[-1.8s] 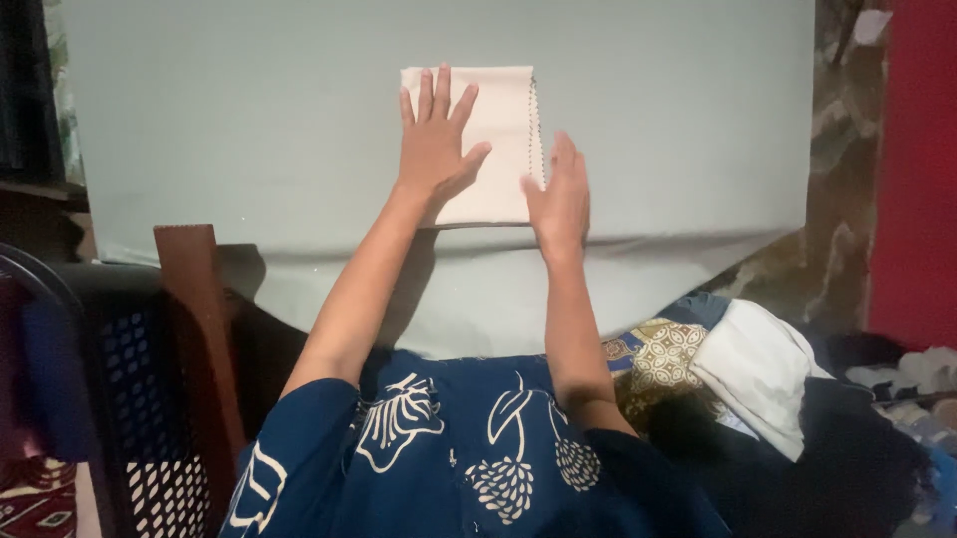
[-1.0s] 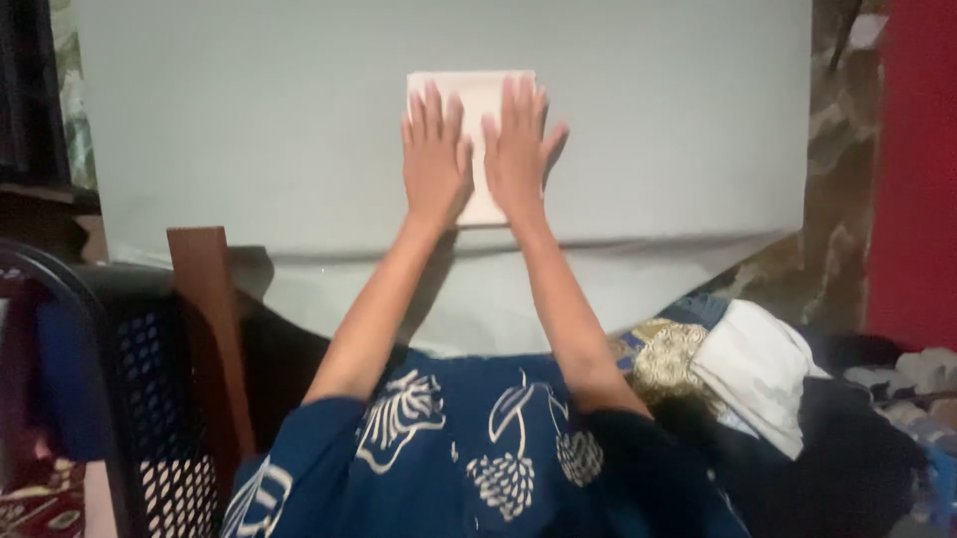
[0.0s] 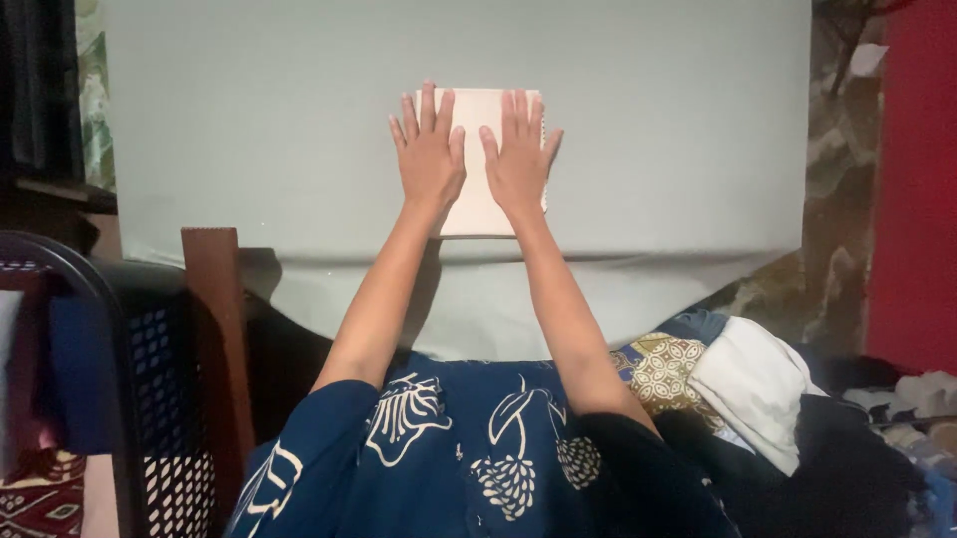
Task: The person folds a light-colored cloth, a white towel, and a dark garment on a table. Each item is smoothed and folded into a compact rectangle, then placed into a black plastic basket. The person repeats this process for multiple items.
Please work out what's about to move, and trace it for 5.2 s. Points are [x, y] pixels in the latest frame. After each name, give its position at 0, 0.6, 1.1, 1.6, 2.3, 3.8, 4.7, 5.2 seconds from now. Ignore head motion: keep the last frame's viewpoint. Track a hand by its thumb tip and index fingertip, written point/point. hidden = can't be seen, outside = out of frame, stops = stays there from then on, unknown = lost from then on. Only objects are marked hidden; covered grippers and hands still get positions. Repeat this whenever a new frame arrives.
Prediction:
pale pink folded cloth: [477, 161] [479, 162] [467, 193] [401, 273] outside [113, 361] [53, 344] [53, 344]
left hand: [460, 131]/[449, 94] [448, 199]/[412, 170] [406, 214]/[425, 209] [343, 309]/[316, 284] outside [196, 431]/[179, 429] [415, 194]/[414, 164] [450, 167]/[442, 127]
right hand: [481, 131]/[506, 96] [453, 206]/[472, 156] [468, 256]/[445, 227] [438, 232]/[441, 245] outside [178, 310]/[181, 293] [414, 187]/[405, 143] [714, 179]/[753, 169]

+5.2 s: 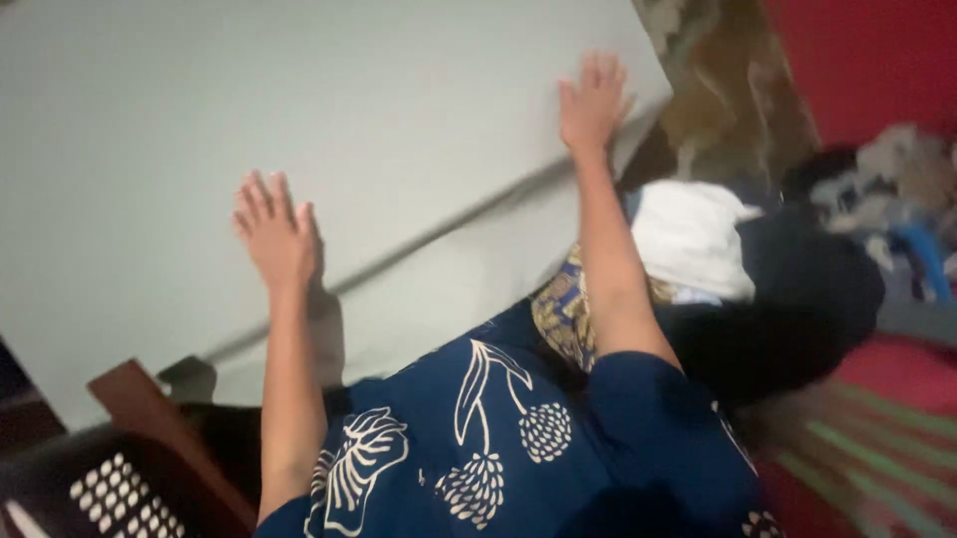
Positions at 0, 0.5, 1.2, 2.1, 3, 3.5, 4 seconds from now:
black shorts with grey waistband: [792, 306] [792, 306] [804, 352] [659, 328] [350, 364] [520, 99] [339, 103]
left hand: [306, 208]/[278, 176] [262, 228]/[227, 205] [435, 307]/[425, 274] [531, 282]/[531, 287] [187, 477]/[232, 425] [215, 26]/[234, 32] unknown
right hand: [563, 81]/[592, 53] [518, 179]/[534, 150] [854, 304]/[890, 306] [726, 303]/[786, 303] [536, 425]/[528, 387] [797, 92]/[832, 57] [266, 383]/[216, 323]

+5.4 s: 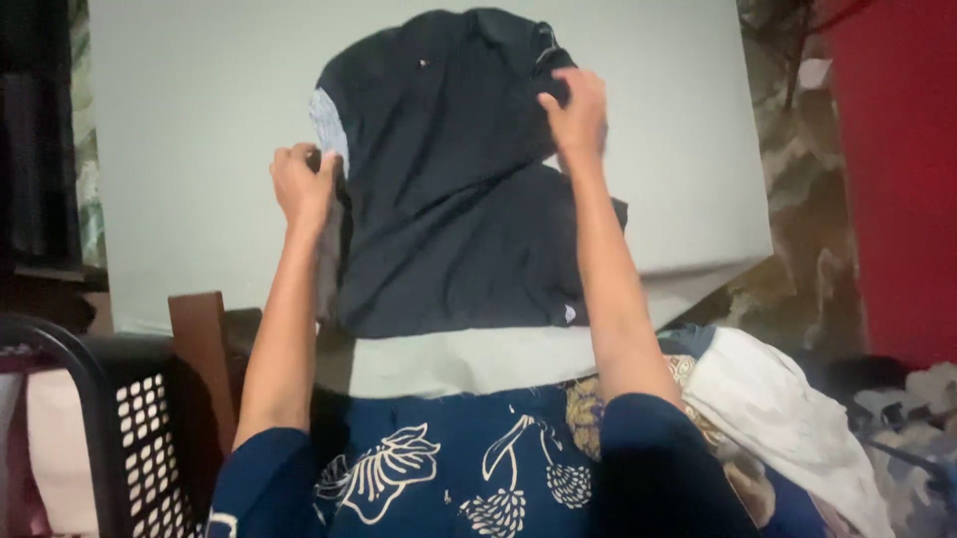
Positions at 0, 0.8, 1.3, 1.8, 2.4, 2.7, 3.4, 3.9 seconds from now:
black shorts with grey waistband: [456, 187] [461, 170] [448, 152] [459, 172] [467, 168] [473, 164] [463, 180] [462, 183]
left hand: [331, 156]/[318, 152] [274, 94]/[271, 85] [328, 127]/[290, 107] [347, 216]/[320, 211] [329, 229]/[323, 229] [352, 253]/[323, 240] [332, 250]/[305, 256] [423, 291]/[445, 283]
right hand: [541, 96]/[553, 78] outside [572, 83]/[589, 69] [607, 229]/[620, 232] [661, 130]/[661, 132] [622, 244]/[638, 250] [616, 292]/[625, 277] [603, 299]/[607, 291]

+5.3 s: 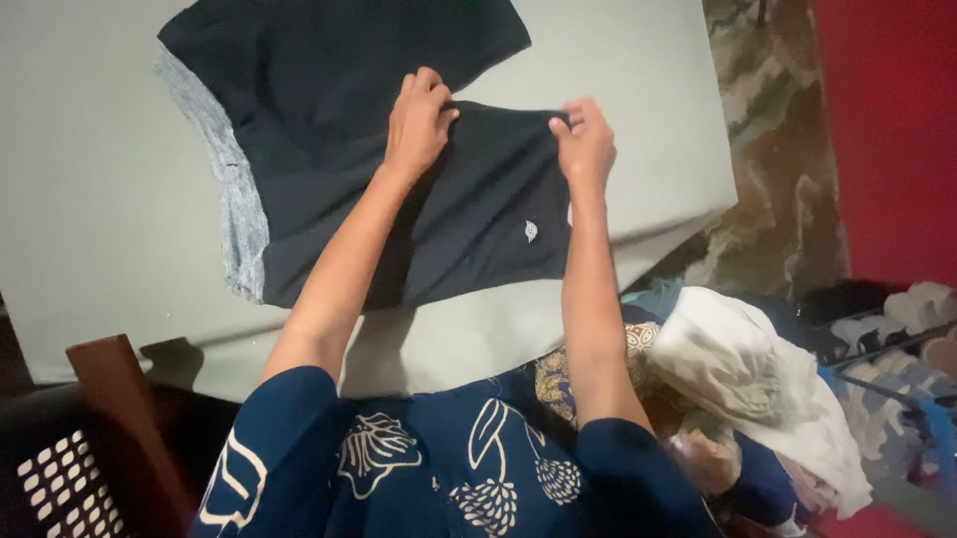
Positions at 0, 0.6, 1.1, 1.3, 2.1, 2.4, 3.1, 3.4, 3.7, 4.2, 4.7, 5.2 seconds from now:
black shorts with grey waistband: [374, 134] [366, 132] [365, 141] [367, 139] [368, 135] [373, 138] [372, 158] [335, 161] [344, 192] [369, 166] [367, 170] [361, 170]
left hand: [454, 110]/[443, 107] [433, 104]/[434, 100] [449, 124]/[451, 110] [445, 129]/[453, 110] [425, 131]/[405, 87] [268, 164]/[204, 156] [174, 175]/[172, 156] [70, 249]/[31, 186] [77, 254]/[10, 227] [186, 167]/[140, 147] [214, 247]/[220, 226] [136, 189]/[140, 186]
right hand: [556, 119]/[574, 103] [508, 34]/[529, 41] [525, 84]/[538, 70] [529, 122]/[532, 91] [514, 84]/[509, 74] [517, 84]/[510, 77] [544, 71]/[532, 56] [657, 65]/[631, 35] [692, 98]/[694, 83] [532, 75]/[541, 51] [522, 220]/[518, 206] [570, 57]/[585, 76]

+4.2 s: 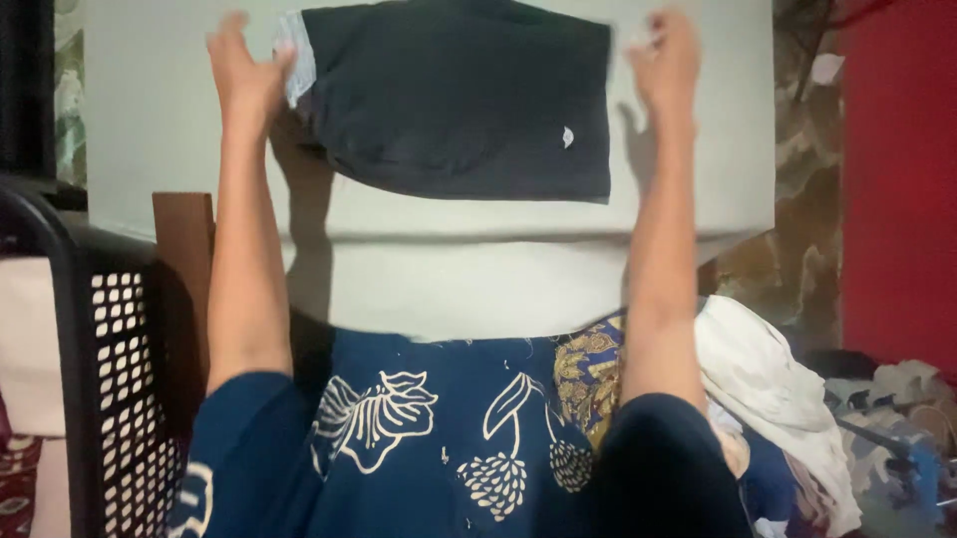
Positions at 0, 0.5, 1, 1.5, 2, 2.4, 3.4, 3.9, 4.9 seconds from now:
black shorts with grey waistband: [456, 99] [456, 100] [457, 93] [450, 102] [450, 112] [449, 108] [455, 126] [484, 35] [439, 103]
left hand: [290, 50]/[252, 18] [300, 133]/[315, 111] [245, 54]/[252, 50] [268, 121]/[286, 104] [322, 127]/[344, 133] [335, 151]/[347, 134] [256, 13]/outside [262, 10]/[282, 16] [386, 114]/[390, 84]
right hand: [631, 47]/[648, 25] [586, 185]/[587, 169] [687, 27]/[699, 45] [615, 174]/[605, 164] [595, 182]/[592, 181] [591, 183]/[589, 172] [751, 59]/[750, 70] unknown

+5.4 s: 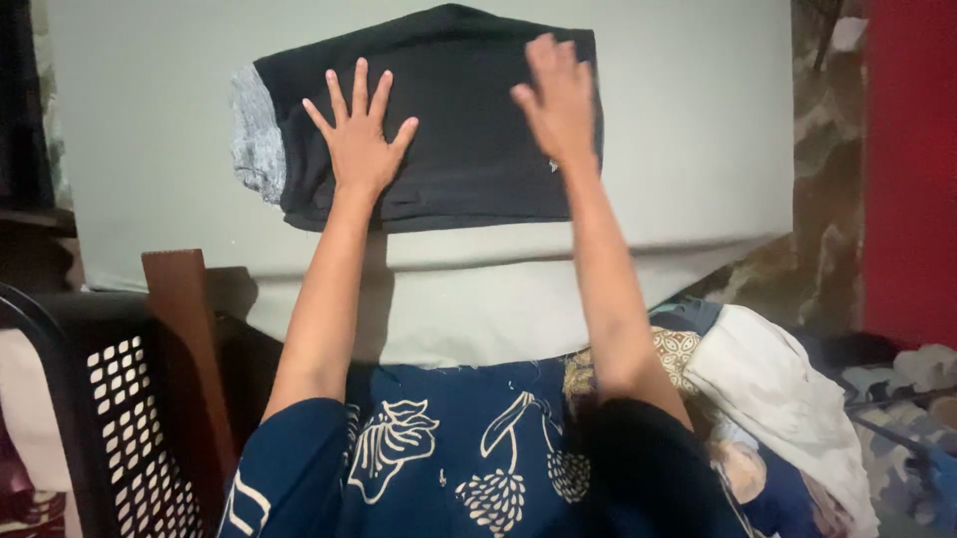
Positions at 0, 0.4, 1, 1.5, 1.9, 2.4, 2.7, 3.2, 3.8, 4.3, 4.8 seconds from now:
left hand: [417, 119]/[391, 71] [416, 125]/[385, 71] [334, 138]/[294, 91] [339, 139]/[299, 91] [352, 143]/[319, 91] [394, 179]/[372, 135] [395, 181]/[371, 134] [412, 166]/[392, 120] [331, 93]/[291, 51] [352, 82]/[360, 83] [238, 56]/[245, 50]
right hand: [508, 92]/[522, 45] [398, 128]/[392, 79] [515, 84]/[545, 44] [433, 186]/[443, 137] [532, 171]/[562, 133] [555, 174]/[597, 143] [403, 182]/[409, 126] [522, 94]/[541, 53] stops

